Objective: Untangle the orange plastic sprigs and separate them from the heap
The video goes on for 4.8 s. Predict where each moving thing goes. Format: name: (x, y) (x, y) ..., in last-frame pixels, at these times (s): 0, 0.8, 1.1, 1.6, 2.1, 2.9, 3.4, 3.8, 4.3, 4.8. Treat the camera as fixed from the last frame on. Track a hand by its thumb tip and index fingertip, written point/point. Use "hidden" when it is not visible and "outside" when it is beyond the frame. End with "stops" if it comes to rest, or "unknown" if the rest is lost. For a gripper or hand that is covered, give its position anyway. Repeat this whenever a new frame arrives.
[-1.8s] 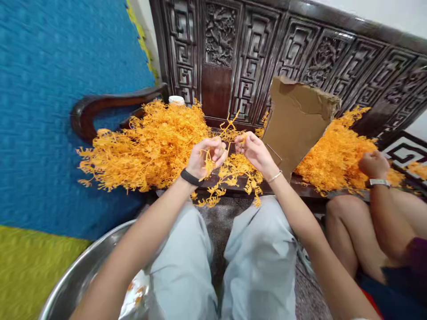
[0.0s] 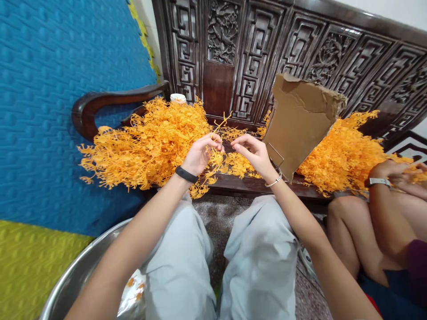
orange plastic branching sprig: (211, 160) (219, 165) (218, 170) (218, 171) (225, 170) (221, 167) (220, 165) (215, 160) stops
left hand: (218, 146)/(219, 143) (223, 153)/(226, 150) (226, 153)/(225, 153) (233, 159)/(231, 161) (235, 155)/(229, 156) (217, 151)/(202, 154) (224, 155)/(215, 159) (217, 147)/(212, 152) (224, 143)/(220, 149) (215, 128)/(212, 147)
right hand: (235, 146)/(233, 147) (230, 154)/(231, 153) (232, 148)/(237, 148) (235, 156)/(236, 154) (240, 148)/(243, 148) (260, 127)/(256, 143) (251, 150)/(253, 153) (263, 161)/(262, 158) (258, 154)/(256, 152) (228, 160)/(233, 162)

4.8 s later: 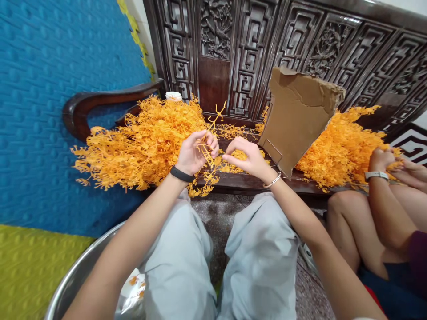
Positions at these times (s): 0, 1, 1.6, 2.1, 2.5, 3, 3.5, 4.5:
orange plastic branching sprig: (207, 158) (221, 152) (213, 166) (209, 173) (207, 177) (208, 177) (206, 177) (208, 169)
left hand: (208, 125)/(207, 144) (196, 122)/(205, 132) (186, 129)/(217, 136) (221, 169)/(223, 166) (224, 167)/(217, 176) (228, 163)/(217, 172) (224, 166)/(213, 172) (220, 151)/(212, 163)
right hand: (223, 157)/(229, 160) (244, 134)/(252, 138) (222, 151)/(236, 153) (216, 158)/(225, 158) (221, 158)/(230, 164) (231, 152)/(239, 161) (232, 157)/(239, 162) (253, 149)/(255, 151)

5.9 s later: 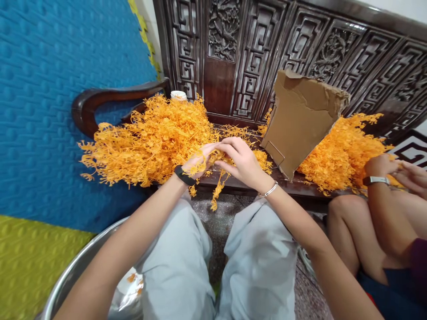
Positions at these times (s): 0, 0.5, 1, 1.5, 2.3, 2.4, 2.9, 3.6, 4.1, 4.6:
orange plastic branching sprig: (212, 169) (218, 173) (223, 166) (219, 170) (226, 171) (226, 173) (212, 180) (216, 170) (218, 164) (215, 164)
left hand: (224, 159)/(226, 149) (231, 154)/(231, 156) (234, 159)/(227, 154) (234, 156)/(230, 160) (234, 158)/(229, 163) (233, 160)/(229, 166) (223, 151)/(205, 163) (201, 120)/(201, 150) (211, 130)/(207, 147) (216, 135)/(206, 152)
right hand: (218, 160)/(215, 151) (232, 154)/(230, 147) (233, 155)/(238, 150) (232, 154)/(231, 146) (235, 152)/(236, 154) (235, 153)/(236, 156) (234, 150)/(234, 157) (255, 145)/(254, 146) (259, 156)/(259, 160) (262, 155)/(263, 152)

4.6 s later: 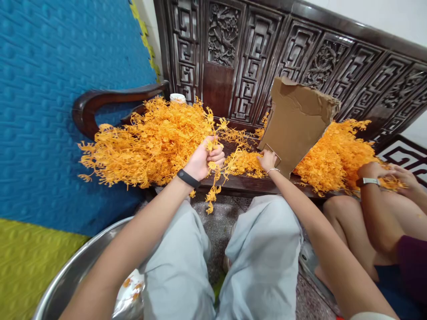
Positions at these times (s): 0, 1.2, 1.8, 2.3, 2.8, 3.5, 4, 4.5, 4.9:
orange plastic branching sprig: (215, 165) (223, 165) (218, 168) (223, 173) (214, 185) (215, 186) (215, 187) (220, 175) (214, 175)
left hand: (216, 138)/(206, 153) (236, 148)/(238, 154) (233, 148)/(236, 148) (229, 145)/(230, 150) (223, 137)/(219, 153) (224, 137)/(213, 160) (215, 133)/(209, 160) (237, 153)/(236, 160) (236, 155)/(234, 162)
right hand: (260, 157)/(260, 154) (239, 146)/(244, 146) (234, 152)/(238, 153) (233, 152)/(234, 148) (237, 153)/(236, 153) (239, 158)/(236, 159) (242, 157)/(242, 156) (245, 155)/(244, 152) (254, 158)/(253, 155)

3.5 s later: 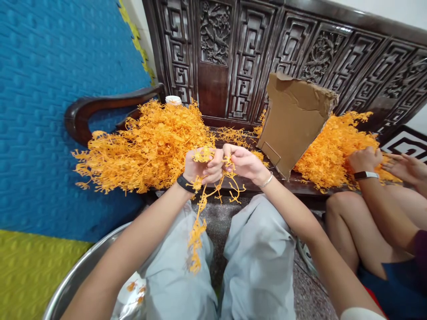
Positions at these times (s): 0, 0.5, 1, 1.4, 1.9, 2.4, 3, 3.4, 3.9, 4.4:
orange plastic branching sprig: (208, 190) (209, 191) (215, 177) (210, 177) (207, 176) (205, 176) (212, 176) stops
left hand: (216, 139)/(206, 163) (207, 134)/(203, 162) (232, 154)/(231, 161) (231, 156)/(229, 164) (219, 148)/(213, 156) (220, 149)/(216, 158) (226, 148)/(215, 157) (225, 151)/(213, 158) (223, 151)/(211, 158) (220, 150)/(208, 157)
right hand: (232, 160)/(230, 161) (235, 159)/(236, 158) (243, 155)/(242, 152) (252, 157)/(251, 154) (233, 139)/(226, 144) (219, 154)/(223, 151) (229, 151)/(233, 155) (230, 150)/(232, 157) (228, 149)/(234, 152) (232, 152)/(233, 154)

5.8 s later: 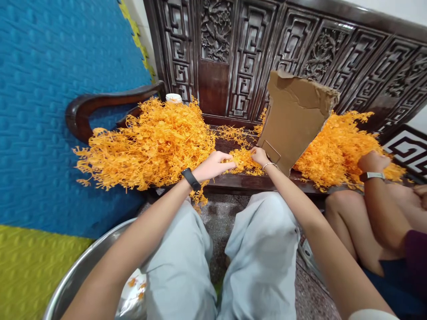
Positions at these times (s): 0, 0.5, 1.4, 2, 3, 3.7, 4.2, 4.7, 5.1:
orange plastic branching sprig: (202, 184) (198, 184) (198, 185) (198, 184) (217, 175) (215, 175) (221, 174) (215, 170) (210, 172)
left hand: (237, 165)/(229, 172) (229, 162)/(223, 168) (230, 161)/(223, 168) (235, 157)/(224, 166) (230, 146)/(217, 157) (225, 149)/(211, 157) (212, 136)/(200, 156) (220, 132)/(221, 148) (214, 130)/(223, 141)
right hand: (253, 157)/(250, 153) (250, 150)/(247, 146) (223, 158)/(224, 155) (229, 156)/(226, 150) (230, 142)/(232, 150) (229, 144)/(233, 151) (236, 143)/(239, 151) (239, 133)/(240, 138) (252, 146)/(251, 146)

